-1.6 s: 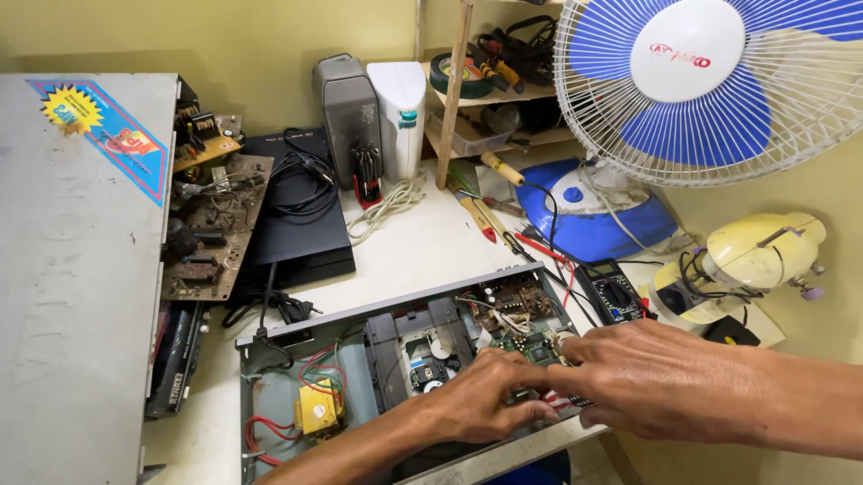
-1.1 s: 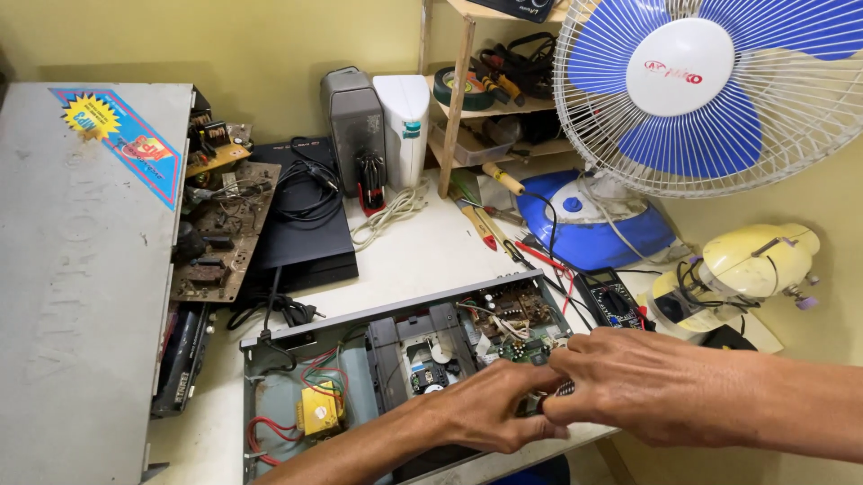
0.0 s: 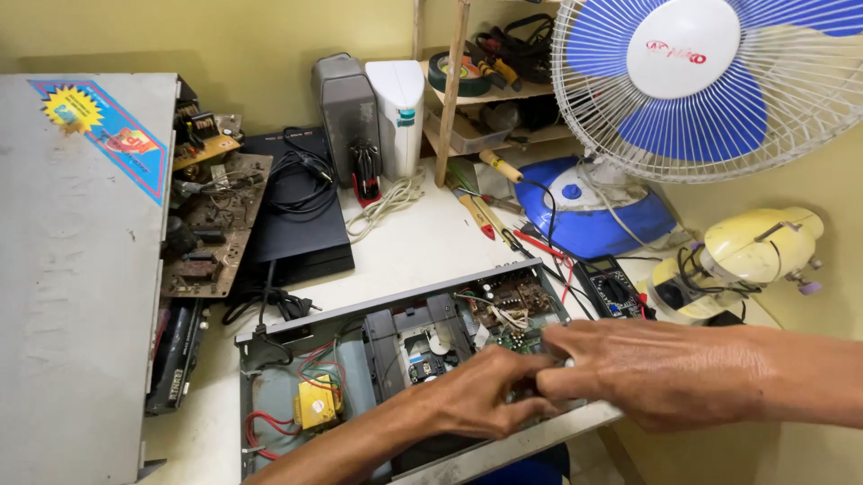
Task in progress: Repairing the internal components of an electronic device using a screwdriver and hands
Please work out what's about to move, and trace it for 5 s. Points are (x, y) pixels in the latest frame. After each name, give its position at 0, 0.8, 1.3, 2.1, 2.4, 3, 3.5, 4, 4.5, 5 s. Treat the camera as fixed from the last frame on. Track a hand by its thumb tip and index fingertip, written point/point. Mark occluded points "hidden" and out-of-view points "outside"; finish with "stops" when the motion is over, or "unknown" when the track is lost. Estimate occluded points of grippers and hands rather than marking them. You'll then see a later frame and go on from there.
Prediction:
red and white flag-pattern screwdriver: (564, 369) (551, 390) (554, 387) (548, 373) (551, 378) (543, 384) (546, 396) (555, 375) (551, 375) (542, 384)
left hand: (556, 404)/(551, 398) (552, 417)/(545, 403) (551, 418)/(521, 408) (567, 414)/(562, 388) (543, 400)/(526, 398) (539, 394)/(523, 397) (552, 415)/(550, 406) (548, 402)/(534, 396) (546, 401)/(544, 410) (540, 408)/(552, 377)
right hand: (619, 381)/(585, 401) (541, 435)/(560, 377) (562, 429)/(544, 360) (594, 390)/(561, 399) (544, 412)/(564, 367) (528, 414)/(545, 361) (558, 431)/(545, 393) (597, 376)/(565, 398) (607, 387)/(567, 407) (602, 383)/(556, 390)

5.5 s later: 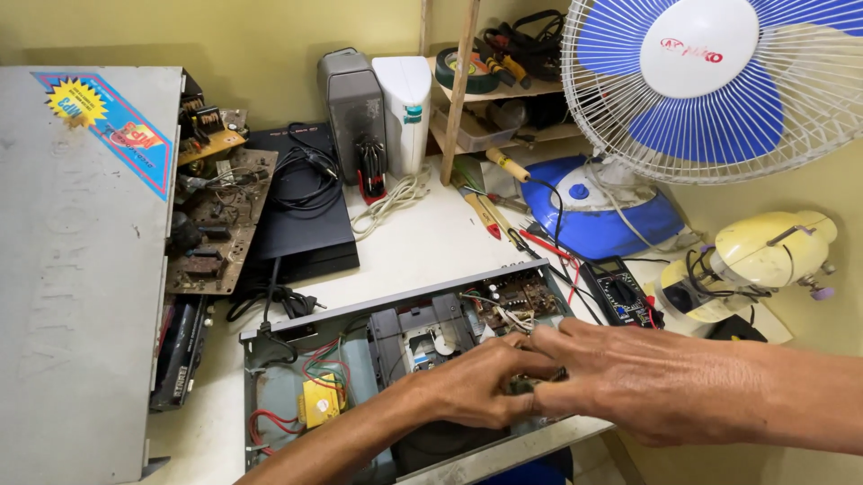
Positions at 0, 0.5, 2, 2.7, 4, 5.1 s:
left hand: (535, 398)/(570, 386) (559, 422)/(546, 410) (566, 419)/(553, 389) (556, 414)/(571, 361) (524, 398)/(515, 385) (528, 395)/(513, 399)
right hand: (603, 392)/(547, 410) (607, 394)/(561, 410) (591, 397)/(574, 409) (553, 420)/(517, 356) (557, 422)/(540, 382) (560, 385)/(572, 377)

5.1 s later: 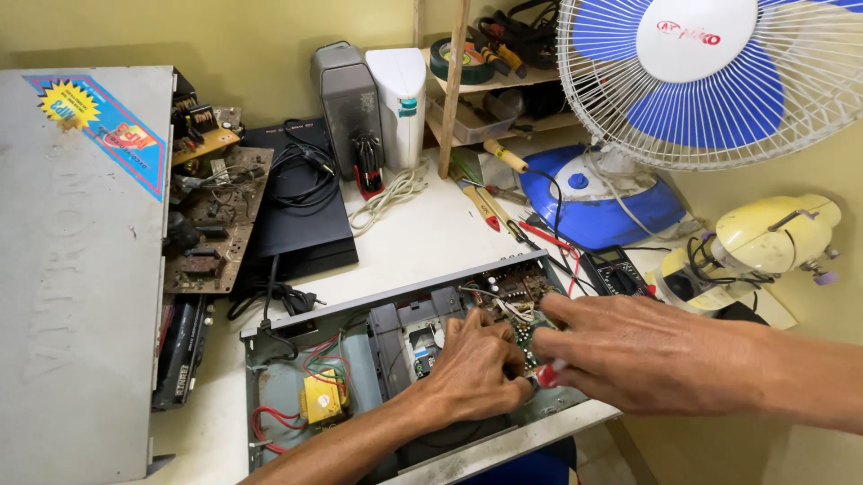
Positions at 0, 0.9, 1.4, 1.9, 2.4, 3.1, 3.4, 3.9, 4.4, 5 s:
red and white flag-pattern screwdriver: (550, 372) (588, 278) (564, 261) (574, 236) (558, 223) (478, 219) (464, 226) (455, 223) stops
small metal bracket: hidden hidden (500, 298) (497, 278) (455, 242) (452, 246) (455, 248) (462, 253) (468, 258) (468, 261)
left hand: (526, 384)/(512, 389) (501, 317)/(497, 326) (491, 294)/(501, 286) (487, 295)/(492, 278) (459, 258)/(454, 252) (455, 261)/(448, 255) (453, 260)/(450, 254) (452, 261)/(455, 254) (456, 268)/(460, 262) (456, 278)/(462, 264)
right hand: (556, 373)/(568, 365) (588, 286)/(586, 259) (572, 257)/(573, 228) (600, 207)/(597, 207) (603, 207)/(600, 214) (493, 228)/(499, 213) (486, 245)/(490, 232) (465, 258)/(449, 247) (474, 264)/(466, 255) (478, 261)/(470, 255)

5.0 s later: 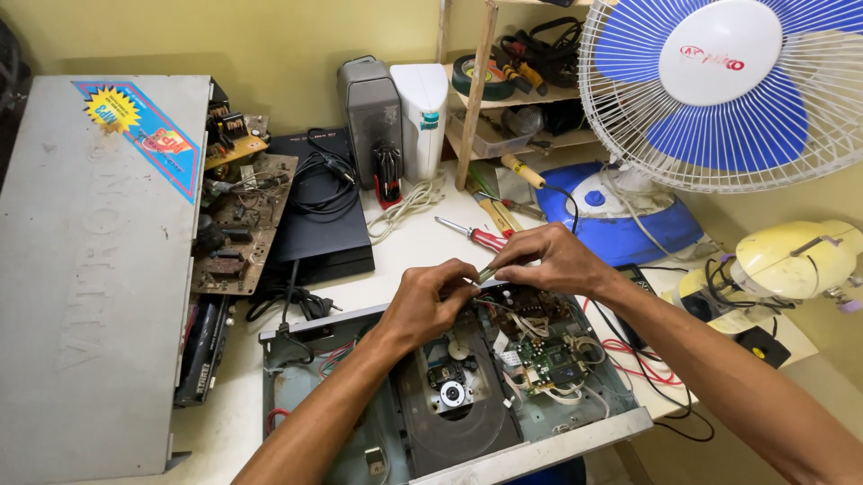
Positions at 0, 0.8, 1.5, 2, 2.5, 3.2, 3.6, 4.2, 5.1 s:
red and white flag-pattern screwdriver: (483, 238) (483, 238) (483, 238) (483, 238) (494, 244) (483, 244) (464, 264) (446, 286) (538, 299)
small metal bracket: (485, 275) (501, 123) hidden hidden hidden hidden (483, 229) stops
clear plastic container of screws: (494, 136) (494, 136) (479, 137) (470, 141) (482, 141) (531, 166) (475, 199) (455, 232) (453, 240)
left hand: (473, 291)/(479, 278) (467, 291)/(477, 267) (466, 292)/(479, 276) (471, 265)/(481, 241) (485, 261)/(501, 242) (461, 249)/(474, 241) (446, 270)/(459, 258) (433, 297)/(452, 280) (519, 306)/(536, 286)
right hand: (495, 275)/(488, 269) (516, 131)/(509, 122) (505, 135)/(502, 131) (477, 157)/(480, 154) (493, 154)/(493, 155) (552, 204)/(554, 204) (514, 238)/(513, 234) (504, 247)/(503, 246) (521, 321)/(512, 303)

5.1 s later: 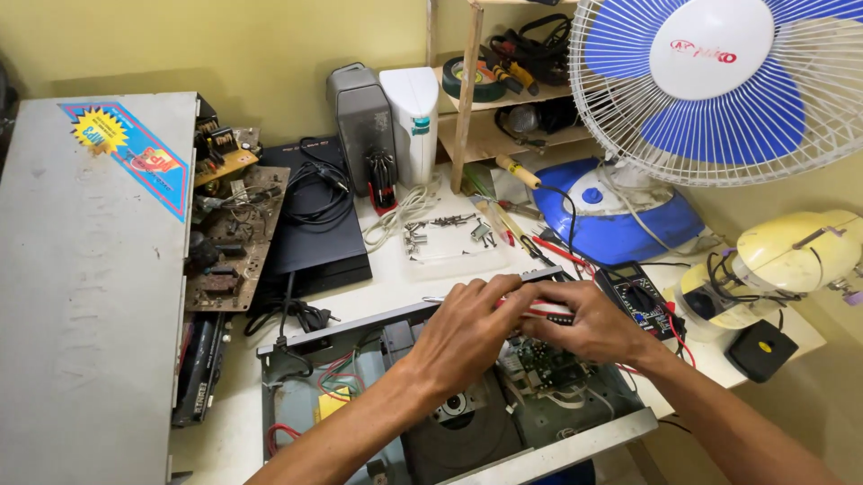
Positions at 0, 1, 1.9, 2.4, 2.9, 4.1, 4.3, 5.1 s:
red and white flag-pattern screwdriver: (533, 310) (548, 345) (434, 432) (369, 476) (359, 484) outside outside outside
left hand: (517, 312)/(534, 291) (441, 334)/(454, 321) (396, 461)/(411, 442) (374, 481)/(386, 469) (362, 475)/(370, 484) (365, 477)/outside outside (332, 480)/outside
right hand: (520, 326)/(510, 308) (558, 357)/(554, 339) (434, 464)/(429, 405) outside/(370, 442) outside/(364, 456) outside outside/(313, 484) outside

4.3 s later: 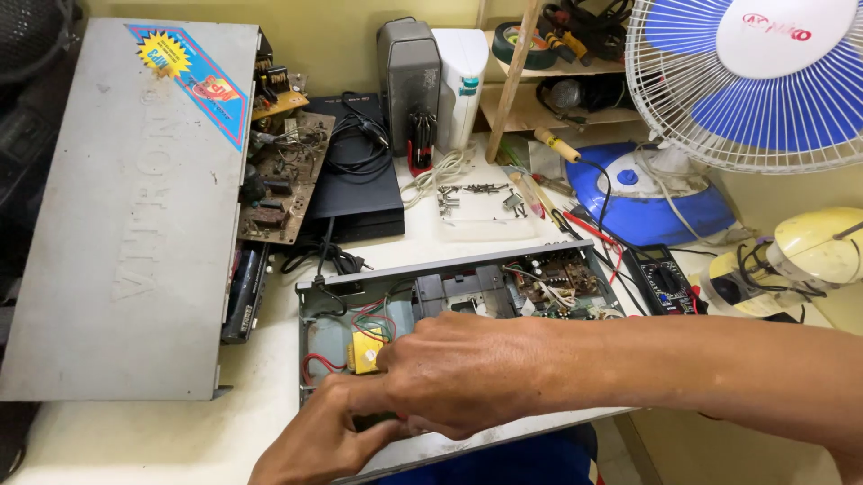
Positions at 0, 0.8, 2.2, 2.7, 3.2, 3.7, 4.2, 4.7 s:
red and white flag-pattern screwdriver: (402, 419) (378, 385) hidden hidden hidden hidden hidden hidden
left hand: (425, 422)/(421, 418) (357, 417)/(361, 423) (414, 423)/(396, 425) (411, 420)/(391, 430) (413, 418)/(390, 422) (415, 423)/(395, 424) (403, 416)/(397, 423) (405, 407)/(386, 421)
right hand: (406, 423)/(363, 401) (340, 444)/(386, 423) (386, 420)/(390, 392) (395, 404)/(394, 392) (376, 417)/(400, 380) (374, 435)/(383, 383) (405, 433)/(352, 389) (410, 418)/(367, 400)

